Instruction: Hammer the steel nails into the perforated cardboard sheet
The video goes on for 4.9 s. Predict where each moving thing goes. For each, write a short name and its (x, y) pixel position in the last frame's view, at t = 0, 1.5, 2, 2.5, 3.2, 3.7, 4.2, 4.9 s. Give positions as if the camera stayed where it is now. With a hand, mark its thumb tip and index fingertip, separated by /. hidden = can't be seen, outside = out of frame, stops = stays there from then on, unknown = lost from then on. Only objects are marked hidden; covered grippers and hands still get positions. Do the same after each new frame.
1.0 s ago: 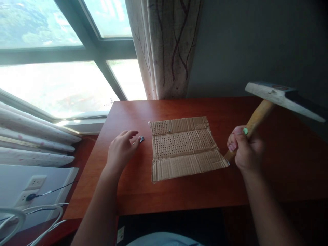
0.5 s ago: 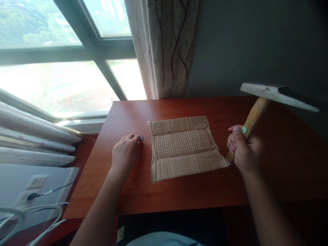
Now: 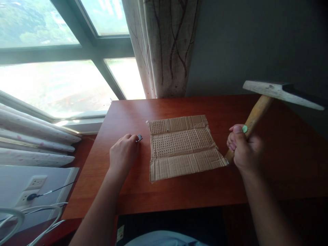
hammer with wooden handle: (259, 111) (286, 120) (259, 117) (226, 125) (225, 127) (223, 128) (222, 128) (199, 132)
steel nail: hidden hidden (144, 123) (146, 118) (151, 119) (150, 119) (158, 119) (169, 125)
left hand: (137, 141)/(137, 143) (140, 142)/(140, 143) (144, 120)/(141, 119) (149, 121)/(148, 121) (155, 123)/(154, 122) (153, 122)/(152, 122) (160, 124)/(158, 122) (169, 128)/(170, 128)
right hand: (237, 127)/(233, 133) (251, 118)/(242, 117) (235, 119)/(226, 119) (215, 130)/(212, 131) (209, 138)/(211, 135) (211, 136)/(210, 137) (217, 138)/(217, 139) (202, 139)/(207, 148)

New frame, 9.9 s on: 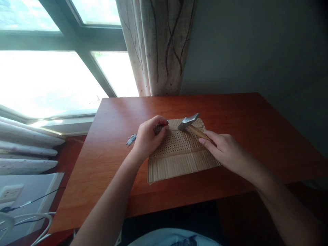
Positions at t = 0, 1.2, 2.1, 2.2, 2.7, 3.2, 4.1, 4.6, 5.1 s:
hammer with wooden handle: (196, 132) (189, 121) (186, 118) (186, 118) (192, 115) (186, 120) (187, 121) (192, 115) (186, 114)
left hand: (165, 128)/(166, 126) (166, 130)/(166, 129) (166, 131)/(166, 130) (166, 131)/(167, 129) (166, 131)/(168, 128) (165, 131)/(166, 130) (167, 134)/(168, 123) (167, 135)/(167, 121) (167, 135)/(166, 119)
right hand: (200, 139)/(205, 147) (193, 129)/(197, 138) (188, 126)/(199, 136) (187, 126)/(197, 136) (193, 124)/(202, 134) (191, 127)/(197, 136) (191, 129)/(194, 137) (195, 123)/(204, 133) (191, 120)/(203, 129)

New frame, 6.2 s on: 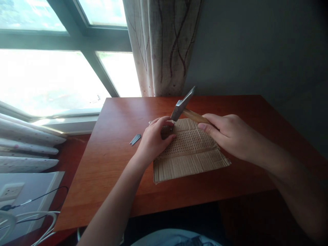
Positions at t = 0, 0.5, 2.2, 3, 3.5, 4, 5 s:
hammer with wooden handle: (194, 117) (197, 116) hidden (219, 126) (220, 127) (253, 122) (288, 136)
left hand: (171, 136)/(172, 121) (171, 136)/(173, 122) (165, 126)/(160, 112) (165, 131)/(166, 132) (165, 131)/(165, 131) (142, 121)/(141, 118) (137, 141)/(136, 144)

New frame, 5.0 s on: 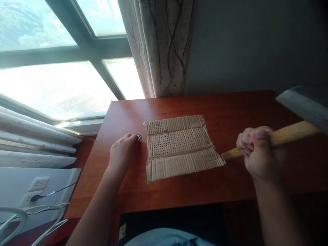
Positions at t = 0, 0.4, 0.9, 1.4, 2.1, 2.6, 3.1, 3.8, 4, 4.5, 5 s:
hammer with wooden handle: (287, 135) (286, 133) (286, 133) (287, 133) (284, 134) (284, 133) (283, 132) (248, 126) (210, 121) (184, 115) (184, 118)
steel nail: hidden hidden (134, 129) (168, 125) (167, 123) (168, 125) (169, 126) (168, 125) (167, 126) stops
left hand: (137, 140)/(136, 143) (138, 141)/(137, 144) (136, 130)/(132, 127) (167, 126)/(166, 126) (166, 126)/(166, 127) (166, 126)/(166, 126) (167, 126)/(167, 126) stops
right hand: (255, 129)/(255, 147) (253, 130)/(254, 148) (252, 130)/(253, 147) (251, 130)/(251, 146) (249, 131)/(251, 146) (248, 131)/(250, 146) (248, 130)/(252, 146) (229, 131)/(232, 139) (209, 131)/(218, 138) (187, 123)/(203, 130) (189, 124)/(203, 131)

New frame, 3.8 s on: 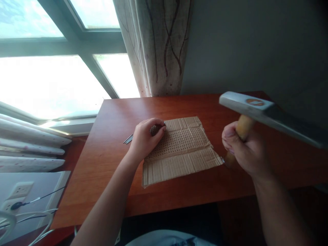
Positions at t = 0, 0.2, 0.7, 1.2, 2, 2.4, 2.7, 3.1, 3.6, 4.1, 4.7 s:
hammer with wooden handle: (244, 127) (208, 122) (182, 116) (182, 119) (189, 120) (189, 116) (183, 112) (185, 116) (187, 115) (185, 115) (181, 123)
left hand: (164, 128)/(164, 128) (164, 128)/(164, 128) (164, 128)/(164, 129) (163, 129)/(165, 129) (165, 139)/(163, 128) stops
right hand: (226, 133)/(228, 140) (207, 132)/(215, 139) (185, 124)/(201, 131) (186, 125)/(200, 132) (193, 127)/(203, 134) (192, 123)/(205, 132) (188, 120)/(202, 128) (189, 123)/(201, 131) (190, 123)/(201, 132) (188, 124)/(201, 133) (186, 129)/(196, 136)

